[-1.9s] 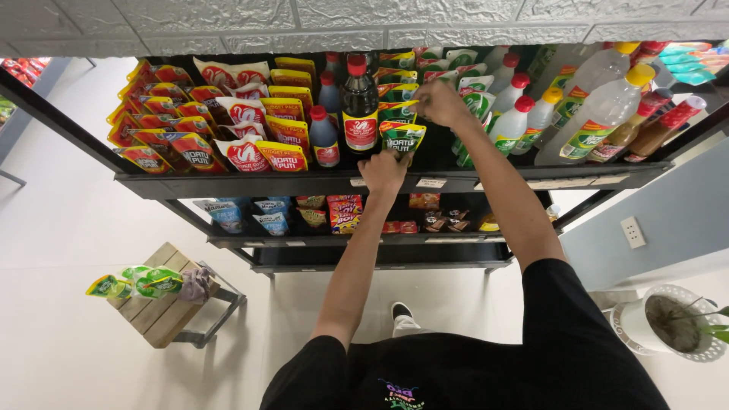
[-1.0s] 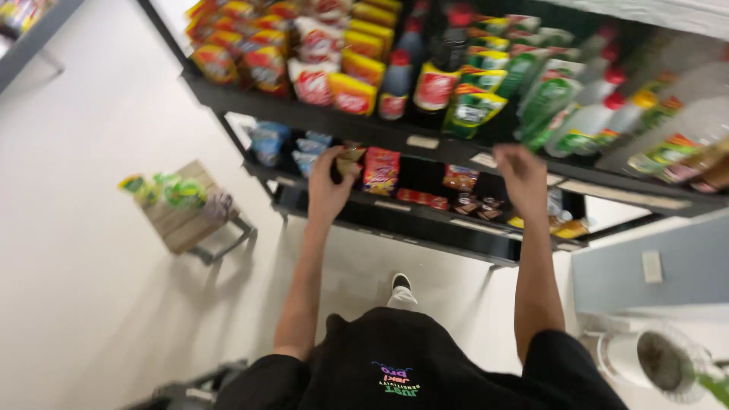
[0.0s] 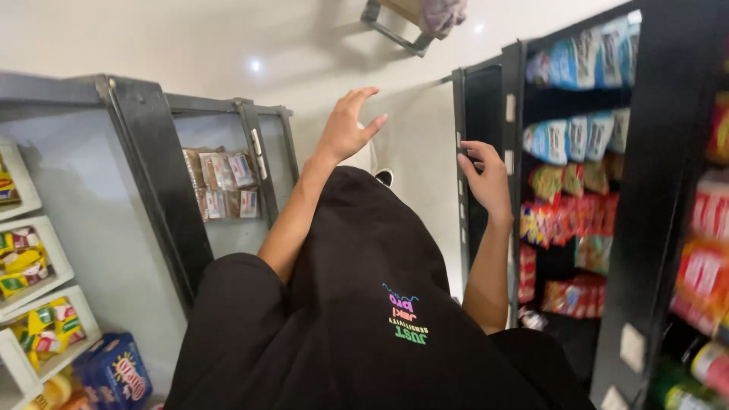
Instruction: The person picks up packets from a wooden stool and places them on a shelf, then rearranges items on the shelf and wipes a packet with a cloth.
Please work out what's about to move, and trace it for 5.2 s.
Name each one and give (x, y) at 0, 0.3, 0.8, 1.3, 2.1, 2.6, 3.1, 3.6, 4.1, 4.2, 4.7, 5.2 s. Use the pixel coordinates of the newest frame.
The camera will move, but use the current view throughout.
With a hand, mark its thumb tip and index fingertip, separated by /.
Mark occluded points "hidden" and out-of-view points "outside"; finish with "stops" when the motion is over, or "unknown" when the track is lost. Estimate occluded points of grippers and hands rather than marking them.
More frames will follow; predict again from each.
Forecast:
green and white pouch: outside outside (412, 1) outside outside (467, 81) (459, 275) (435, 298) (523, 354) (540, 373) outside outside
bunch of green and white pouches: (648, 103) (648, 103) (648, 103) (648, 103) outside outside (376, 44) (357, 30) (377, 84) (399, 113) (471, 218) (481, 241)
left hand: (383, 119)/(376, 91) (360, 54)/(356, 33) (412, 27)/(412, 17) outside outside outside (366, 30)/(363, 30) (350, 21)/(348, 21) (358, 50)/(354, 45) (373, 74)/(372, 67) (428, 149)/(431, 140) (438, 162)/(439, 153)
right hand: (460, 156)/(463, 143) (434, 79)/(438, 69) (418, 26)/(429, 9) (435, 17)/(436, 22) (437, 52)/(443, 54) (464, 119)/(482, 116) (442, 289)/(445, 288) (442, 307)/(443, 310) (507, 328)/(508, 329) (520, 338)/(522, 340) (553, 368)/(557, 370) (537, 339)/(541, 338)

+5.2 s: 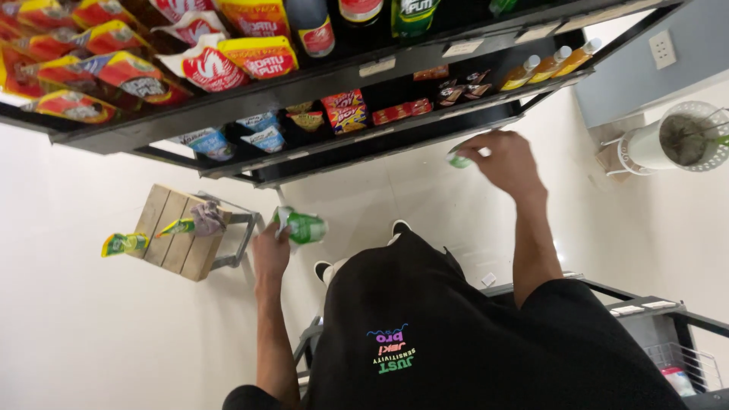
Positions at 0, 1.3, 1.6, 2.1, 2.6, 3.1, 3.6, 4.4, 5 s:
green and white pouch: (460, 157) (143, 244) (183, 233) (146, 221) stops
bunch of green and white pouches: (301, 225) (130, 253) (172, 230) (170, 245) (121, 229) stops
left hand: (287, 227)/(282, 224) (173, 244)/(173, 241) (217, 220)/(218, 220) (229, 241)/(215, 229) (196, 240)/(182, 230) (203, 285)/(191, 268) (245, 226)/(236, 199) (656, 33)/outside (663, 25)/outside
right hand: (459, 151)/(459, 146) (179, 225)/(181, 218) (215, 220)/(220, 214) (231, 246)/(232, 233) (298, 275)/(301, 265) (331, 257)/(335, 246) (433, 182)/(440, 161) outside outside

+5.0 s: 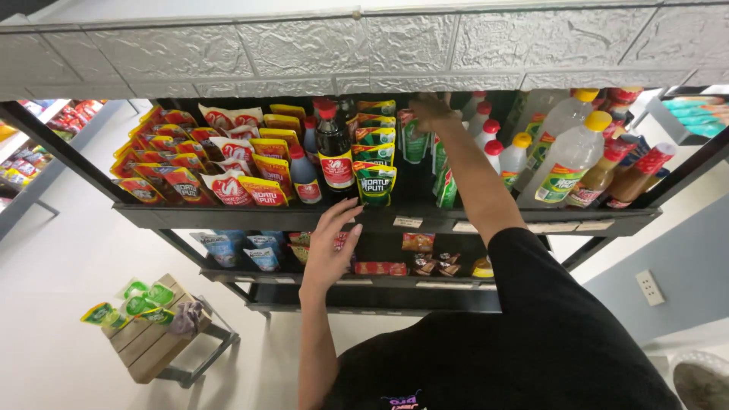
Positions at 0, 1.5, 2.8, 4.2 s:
green pouches with red and white tops: (415, 137) (243, 334) (96, 356) (127, 323)
left hand: (360, 228)/(360, 208) (296, 352)/(254, 296) (137, 371)/(127, 355) (158, 332)/(166, 318)
right hand: (415, 140)/(409, 105) (290, 325)/(281, 317) (138, 367)/(132, 352) (289, 362)/(299, 350)

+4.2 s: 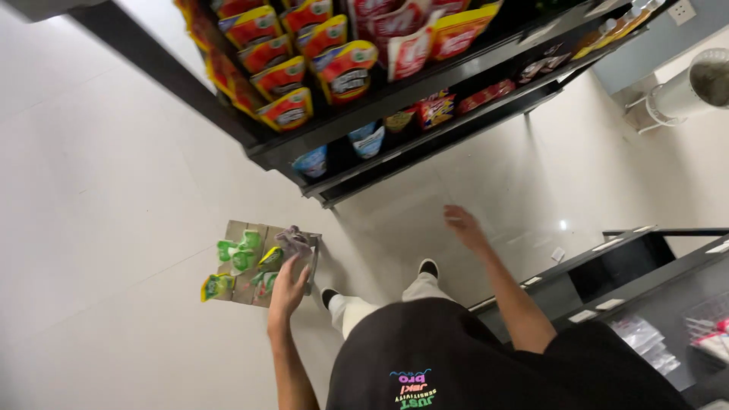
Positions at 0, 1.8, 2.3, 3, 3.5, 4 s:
red and yellow Datu Puti pouch: hidden (286, 2) outside outside outside outside
left hand: (310, 269)/(299, 255) (293, 5)/outside outside outside outside outside
right hand: (446, 219)/(445, 206) outside outside outside outside outside

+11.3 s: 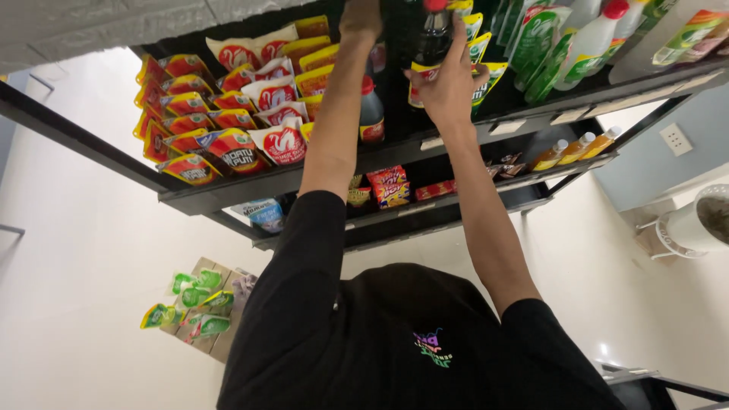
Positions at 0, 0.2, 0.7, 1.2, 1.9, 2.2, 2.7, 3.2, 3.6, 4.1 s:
green and yellow Datu Puti pouch: (485, 84) (485, 84) (485, 84) (485, 84) (485, 84) (485, 84) (485, 84) (485, 84) (456, 105) (467, 97)
large dark soy sauce bottle with red cap: (429, 57) (437, 53) (432, 51) (387, 73) (379, 72) (378, 74) (383, 83) stops
large dark soy sauce bottle: hidden hidden hidden (406, 9) outside outside (364, 11) (376, 14) stops
small red-capped sauce bottle: (374, 46) (376, 34) (357, 28) (325, 22) stops
left hand: (373, 11)/(374, 0) (380, 7)/outside (367, 12)/outside (382, 85)/(361, 42) (381, 88)/(346, 50) (372, 105)/(344, 54) (355, 102)/(337, 74) (331, 143)/(318, 119) (426, 167)/(425, 156) (450, 137)/(446, 123)
right hand: (408, 73)/(463, 15) (416, 73)/(470, 15) (410, 72)/(462, 9) (377, 89)/(404, 33) (374, 15)/outside (349, 24)/outside (351, 38)/outside (430, 57)/(437, 20) (451, 93)/(454, 81) (491, 41)/(492, 24)

